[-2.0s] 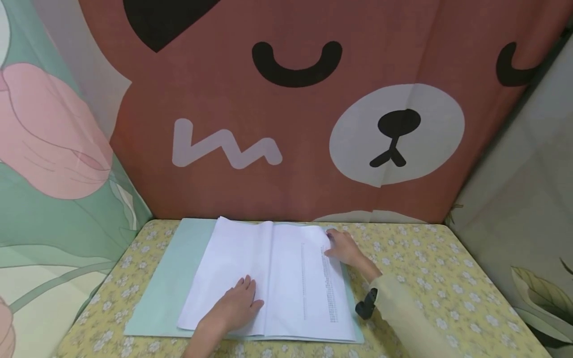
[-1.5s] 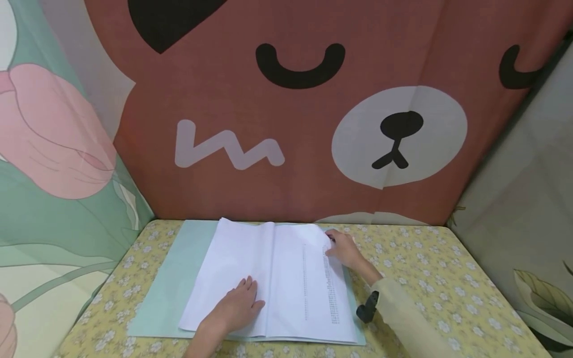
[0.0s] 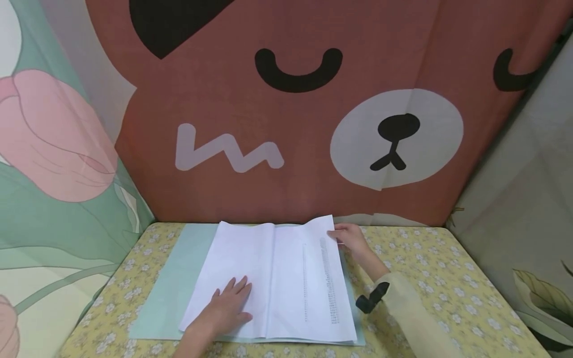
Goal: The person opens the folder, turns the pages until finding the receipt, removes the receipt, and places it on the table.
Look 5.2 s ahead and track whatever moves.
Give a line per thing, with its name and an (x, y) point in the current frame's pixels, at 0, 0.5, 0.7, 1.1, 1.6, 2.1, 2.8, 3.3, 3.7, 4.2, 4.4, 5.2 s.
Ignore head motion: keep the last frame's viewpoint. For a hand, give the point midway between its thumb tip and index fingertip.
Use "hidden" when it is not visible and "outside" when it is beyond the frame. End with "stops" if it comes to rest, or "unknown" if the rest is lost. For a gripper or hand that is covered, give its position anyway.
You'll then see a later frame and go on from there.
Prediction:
white printed page: (309, 280) (308, 278) (306, 275) (297, 271) (284, 269) (273, 272) (263, 277) (254, 278) (244, 272) (237, 276) stops
left hand: (254, 302) (240, 301) (234, 302) (221, 304) (217, 301) (231, 272) (251, 277) (232, 276) (214, 274) (202, 278) (203, 283) (217, 291)
right hand: (331, 232) (323, 225) (320, 220) (311, 215) (293, 216) (281, 222) (271, 226) (275, 224) (293, 222) (313, 224) (318, 225) (329, 228)

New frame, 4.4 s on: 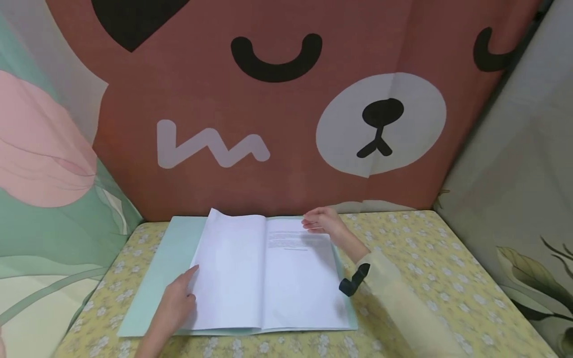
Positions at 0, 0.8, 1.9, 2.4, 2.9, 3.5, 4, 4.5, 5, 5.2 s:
white printed page: (304, 274) (304, 274) (304, 274) (304, 274) (302, 274) (303, 272) (303, 269) (301, 267) (296, 265) (293, 263)
left hand: (195, 281) (209, 287) (224, 298) unknown
right hand: (308, 217) (319, 219) (319, 233) (319, 233) (318, 234) (320, 223) (329, 216) (321, 213) (312, 209) (307, 208)

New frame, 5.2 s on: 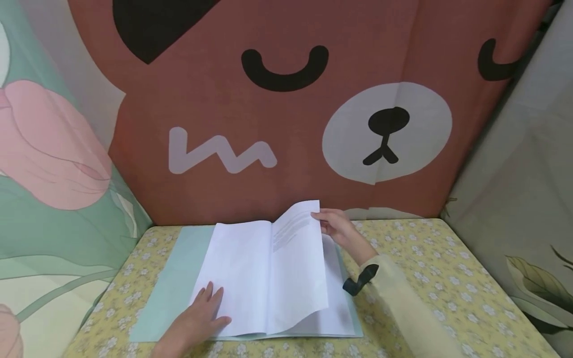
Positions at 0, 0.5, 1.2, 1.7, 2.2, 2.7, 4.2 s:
white printed page: (299, 266) (290, 265) (278, 263) (261, 270) (251, 272) (242, 272) (239, 278)
left hand: (229, 308) (228, 303) (239, 273) (247, 266) (229, 273) (215, 277) (215, 298)
right hand: (313, 214) (303, 209) (287, 209) (272, 213) (265, 215) (294, 213) (332, 234)

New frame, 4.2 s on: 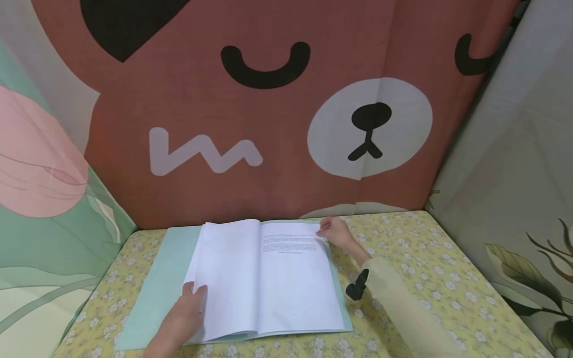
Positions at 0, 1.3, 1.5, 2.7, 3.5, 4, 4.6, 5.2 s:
white printed page: (298, 276) (298, 276) (294, 275) (295, 272) (281, 265) (264, 263) (238, 271) (229, 270)
left hand: (204, 300) (222, 301) (222, 301) (223, 305) (226, 299) (224, 271) (231, 262) (207, 274)
right hand: (321, 230) (315, 234) (314, 233) (316, 218) (291, 213) (274, 210) (259, 210) (275, 219)

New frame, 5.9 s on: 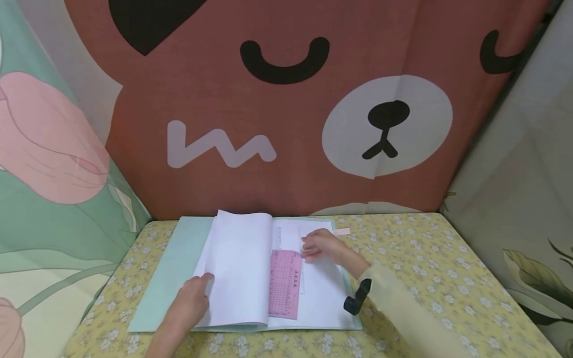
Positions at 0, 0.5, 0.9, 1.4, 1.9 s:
left hand: (210, 289) (217, 291) (233, 292) (239, 293) unknown
right hand: (306, 242) (295, 249) (293, 259) (295, 257) unknown

